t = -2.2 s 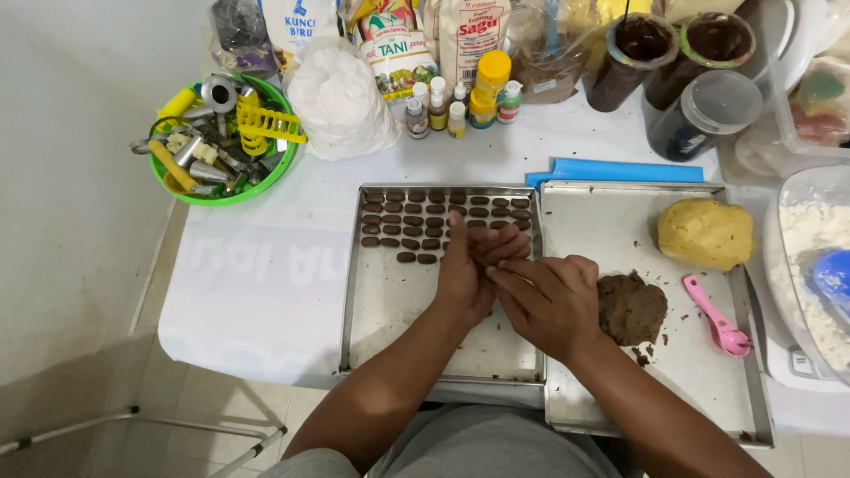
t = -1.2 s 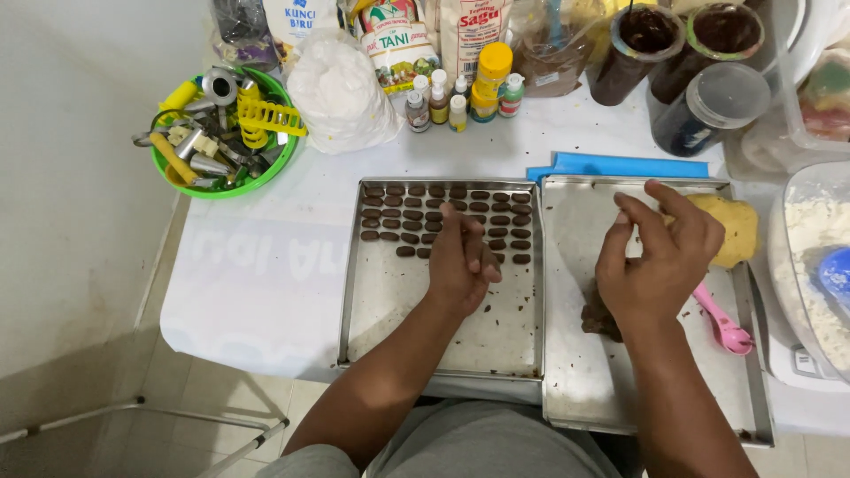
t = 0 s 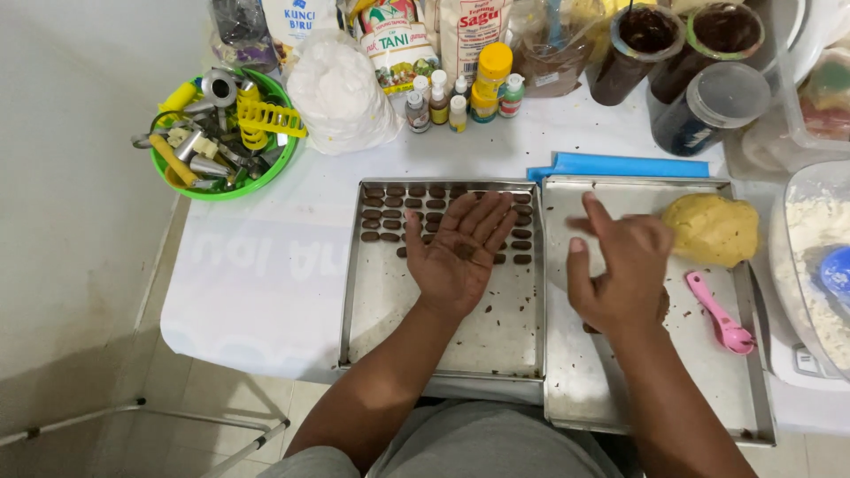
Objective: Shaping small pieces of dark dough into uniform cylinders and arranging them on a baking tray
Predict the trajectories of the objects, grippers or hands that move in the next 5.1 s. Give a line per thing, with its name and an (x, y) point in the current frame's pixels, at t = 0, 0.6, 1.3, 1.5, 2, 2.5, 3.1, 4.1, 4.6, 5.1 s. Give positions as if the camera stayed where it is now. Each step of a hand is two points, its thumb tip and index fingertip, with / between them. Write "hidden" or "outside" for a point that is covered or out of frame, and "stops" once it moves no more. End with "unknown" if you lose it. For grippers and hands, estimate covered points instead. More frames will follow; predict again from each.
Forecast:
left hand: (408, 210)/(473, 193) (434, 215)/(506, 190) (410, 216)/(491, 181) (382, 215)/(451, 170) (403, 217)/(479, 181) (426, 213)/(505, 190) (405, 219)/(485, 186) (423, 213)/(498, 187) (468, 229)/(545, 219) (387, 215)/(454, 173)
right hand: (577, 238)/(583, 194) (458, 310)/(457, 252) (465, 302)/(462, 249) (468, 317)/(457, 278) (468, 303)/(464, 255) (447, 343)/(430, 299) (471, 298)/(468, 247) (455, 339)/(439, 299) (460, 321)/(453, 268) (473, 339)/(456, 287)

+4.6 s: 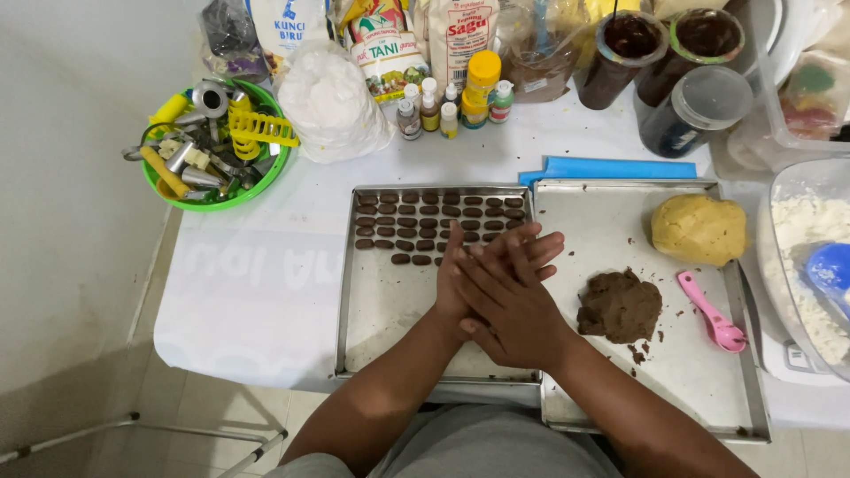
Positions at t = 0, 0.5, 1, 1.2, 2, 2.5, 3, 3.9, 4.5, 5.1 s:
left hand: (459, 232)/(535, 220) (379, 220)/(445, 178) (414, 217)/(490, 189) (402, 218)/(482, 184) (400, 220)/(479, 186) (401, 220)/(479, 185) (397, 224)/(474, 185) (399, 221)/(473, 184) (402, 219)/(477, 185) (455, 212)/(536, 212)
right hand: (454, 324)/(446, 271) (468, 341)/(450, 290) (448, 349)/(430, 292) (462, 319)/(451, 266) (461, 326)/(449, 273) (446, 370)/(430, 307) (468, 302)/(466, 246) (474, 299)/(468, 247) (472, 305)/(464, 273) (481, 300)/(475, 270)

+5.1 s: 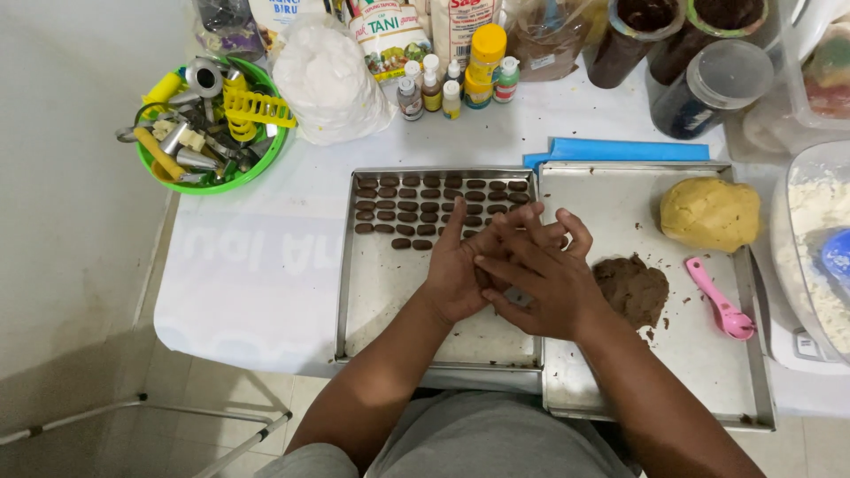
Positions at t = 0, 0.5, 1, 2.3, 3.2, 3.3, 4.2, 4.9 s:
small dark dough piece: hidden hidden hidden hidden (481, 239) (480, 239) (486, 254) (486, 305)
left hand: (457, 199)/(540, 200) (458, 197)/(540, 197) (455, 197)/(533, 198) (390, 216)/(458, 172) (378, 213)/(448, 166) (380, 213)/(449, 167) (399, 207)/(475, 171) (483, 310)/(489, 290)
right hand: (483, 290)/(477, 259) (481, 284)/(480, 262) (482, 280)/(484, 259) (454, 300)/(441, 260) (478, 281)/(469, 242) (480, 279)/(474, 238) (489, 261)/(491, 245) (491, 303)/(487, 297)

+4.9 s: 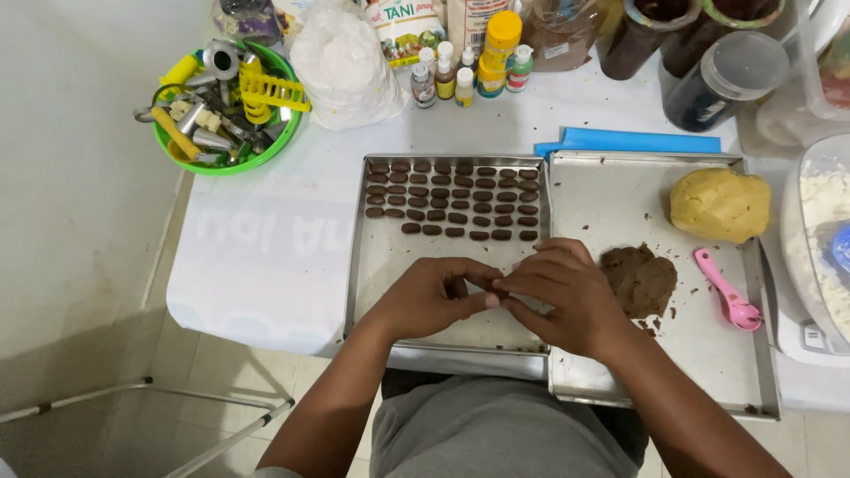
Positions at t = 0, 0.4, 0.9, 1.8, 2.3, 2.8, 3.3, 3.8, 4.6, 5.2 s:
small dark dough piece: (499, 292) (492, 309) (465, 289) (391, 230) stops
left hand: (495, 299)/(500, 280) (487, 312)/(488, 300) (460, 297)/(463, 286) (386, 238)/(390, 229) (391, 240)/(392, 226) (448, 240)/(448, 230) (560, 319)/(564, 313) (581, 331)/(588, 328) (578, 327)/(586, 323) (580, 324)/(587, 320)
right hand: (503, 293)/(499, 286) (496, 311)/(486, 303) (489, 313)/(481, 285) (485, 320)/(483, 311) (485, 318)/(481, 310) (611, 277)/(612, 249) (629, 322)/(682, 260) (638, 316)/(678, 293) (667, 313)/(679, 298) (657, 323)/(658, 317)

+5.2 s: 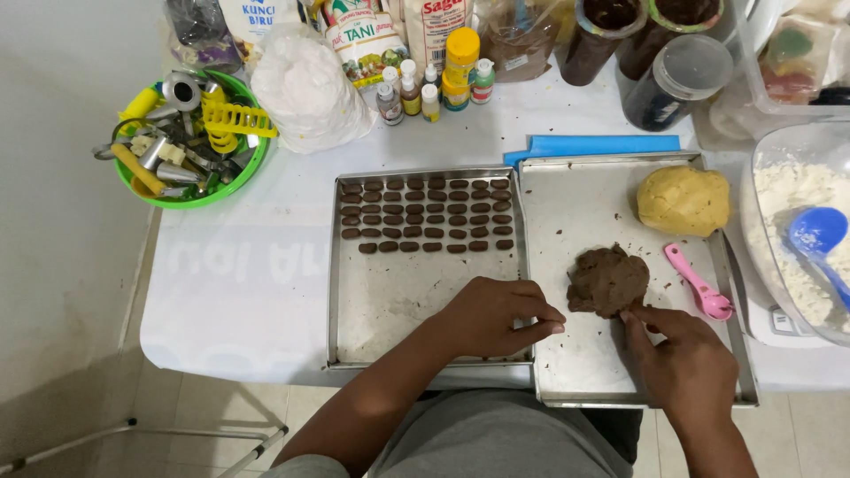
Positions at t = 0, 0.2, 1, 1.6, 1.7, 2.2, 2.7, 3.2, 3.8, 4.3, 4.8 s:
small dark dough piece: (630, 313) (628, 319) (609, 285) (544, 267) (533, 264) (482, 250) hidden hidden hidden (448, 258) (502, 229)
left hand: (557, 328)/(564, 324) (557, 326)/(563, 321) (534, 236)/(558, 210) (447, 186)/(485, 186) (435, 186)/(484, 181) (411, 197)/(477, 172) (412, 195)/(478, 172) (391, 194)/(456, 159) (424, 189)/(499, 172) (388, 193)/(450, 157) (480, 200)/(527, 171)
right hand: (633, 320)/(634, 313) (629, 329)/(636, 323) (612, 303)/(602, 283) (503, 252)/(492, 236) (477, 268)/(470, 239) (485, 265)/(488, 254) (472, 280)/(469, 247) (457, 313)/(447, 263) (454, 320)/(444, 273) (457, 321)/(439, 286) (501, 245)/(515, 191)

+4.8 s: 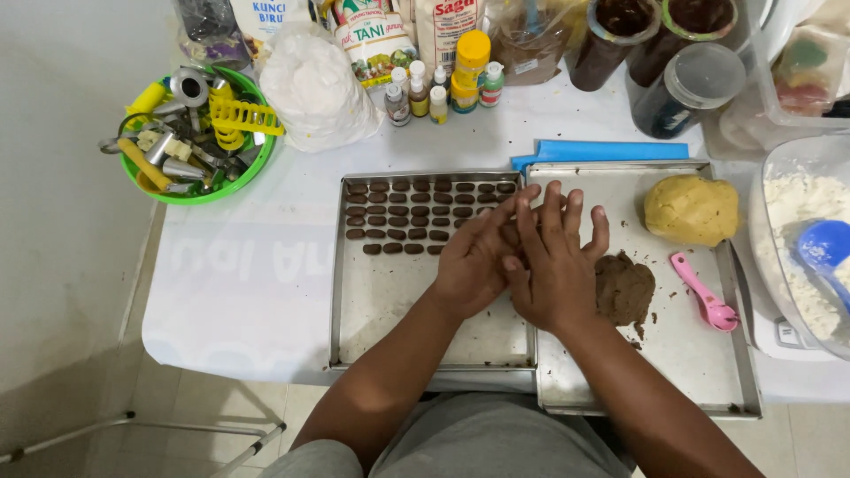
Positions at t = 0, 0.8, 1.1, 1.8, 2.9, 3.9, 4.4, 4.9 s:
left hand: (487, 207)/(535, 179) (508, 223)/(536, 241) (549, 243)/(548, 232) (543, 246)/(543, 239) (543, 241)/(541, 233) (418, 190)/(489, 153) (398, 189)/(464, 147) (398, 198)/(477, 155)
right hand: (506, 252)/(522, 198) (517, 423)/(487, 424) (542, 446)/(558, 452) (555, 258)/(543, 232) (607, 224)/(616, 217) (456, 292)/(447, 248) (454, 320)/(435, 278) (479, 271)/(481, 217)

